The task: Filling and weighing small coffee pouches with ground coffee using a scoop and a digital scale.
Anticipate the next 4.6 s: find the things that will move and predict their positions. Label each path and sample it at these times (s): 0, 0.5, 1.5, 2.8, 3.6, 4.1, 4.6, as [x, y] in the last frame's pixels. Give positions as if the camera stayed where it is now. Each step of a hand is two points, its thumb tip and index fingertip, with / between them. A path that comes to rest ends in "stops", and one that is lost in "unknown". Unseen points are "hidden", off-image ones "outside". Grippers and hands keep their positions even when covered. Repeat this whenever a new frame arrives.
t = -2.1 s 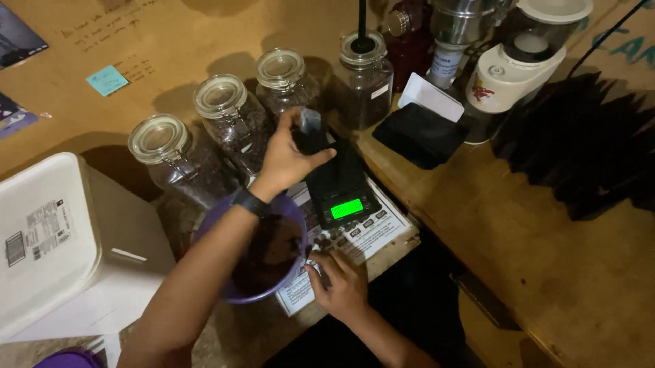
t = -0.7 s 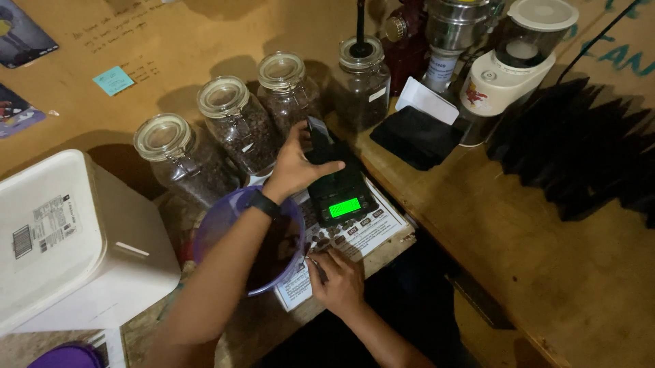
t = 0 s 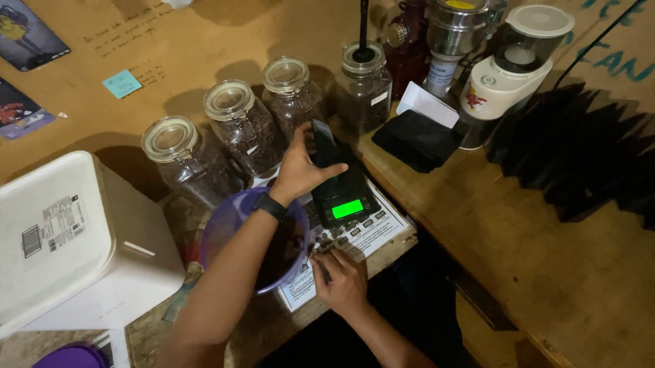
small black coffee pouch: [326, 146] [326, 146] [326, 146] [326, 146] [326, 146] [322, 144] [313, 135]
left hand: [345, 165]/[313, 122] [345, 166]/[312, 122] [343, 163]/[313, 124] [344, 165]/[313, 126] [343, 164]/[313, 124] [340, 159]/[314, 123] [333, 153]/[309, 112]

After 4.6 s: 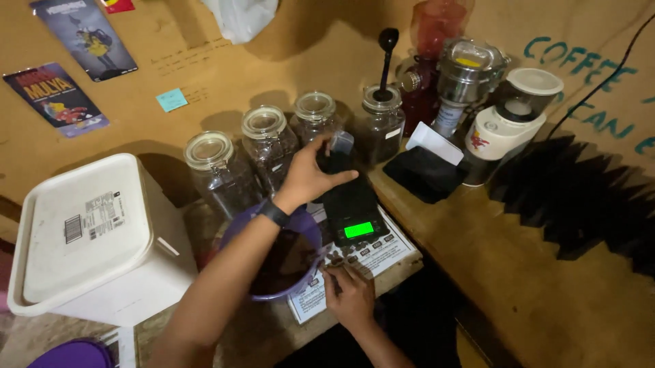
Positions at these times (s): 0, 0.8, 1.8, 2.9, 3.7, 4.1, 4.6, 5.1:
small black coffee pouch: [337, 156] [232, 198] [221, 231] [227, 235] [233, 234] [235, 234] [256, 240] [265, 243]
long-handled black scoop: [322, 260] [325, 258] [330, 257] [312, 246] [307, 249] [328, 250] [296, 243] [307, 240]
left hand: [354, 173]/[335, 136] [255, 219]/[231, 172] [230, 260]/[225, 204] [229, 265]/[229, 211] [235, 261]/[235, 209] [236, 262]/[239, 211] [258, 268]/[262, 215] [263, 272]/[270, 217]
right hand: [325, 272]/[324, 270] [326, 273]/[326, 274] [345, 277]/[342, 266] [315, 243]/[331, 252] [317, 257]/[315, 251] [361, 256]/[362, 260] [312, 251]/[321, 246] [328, 234]/[332, 239]

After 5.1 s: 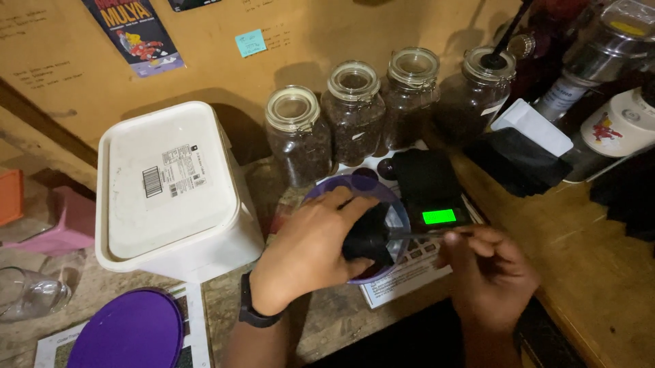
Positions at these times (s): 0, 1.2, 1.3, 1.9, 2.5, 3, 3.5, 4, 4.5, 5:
small black coffee pouch: [372, 234] [379, 238] [376, 236] [353, 227] [364, 225] [428, 138] [440, 139] [436, 151] stops
long-handled black scoop: [422, 236] [413, 238] [418, 236] [455, 228] [404, 265] [394, 254] [394, 248] stops
left hand: [365, 265]/[377, 203] [372, 270]/[382, 204] [367, 267]/[379, 203] [352, 258]/[358, 195] [372, 249]/[372, 186] [456, 169]/[434, 110] [457, 162]/[441, 115] [452, 175]/[427, 120] [450, 175]/[420, 121] [449, 170]/[428, 123]
right hand: [450, 234]/[456, 241] [433, 241]/[437, 237] [449, 235]/[453, 232] [507, 233]/[507, 240] [412, 277]/[413, 270] [402, 271]/[398, 265] [397, 269]/[397, 265] stops

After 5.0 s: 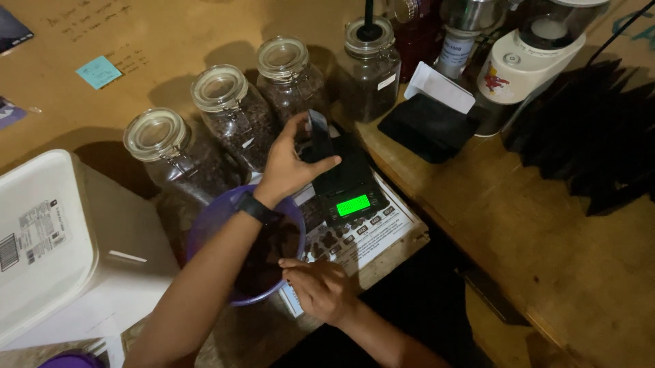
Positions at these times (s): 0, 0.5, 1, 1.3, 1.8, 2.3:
small black coffee pouch: [319, 140] [289, 143] [216, 210] [221, 230] [241, 242] [235, 238]
long-handled black scoop: [281, 255] [274, 263] [310, 275] [296, 263] [278, 250] [313, 228]
left hand: [337, 158]/[309, 113] [294, 163]/[294, 109] [227, 218]/[205, 170] [233, 238]/[215, 191] [253, 253]/[241, 209] [251, 252]/[236, 205]
right hand: [291, 274]/[287, 272] [285, 282]/[279, 281] [399, 335]/[372, 309] [348, 314]/[345, 306] [288, 256]/[291, 255] [368, 222]/[375, 229]

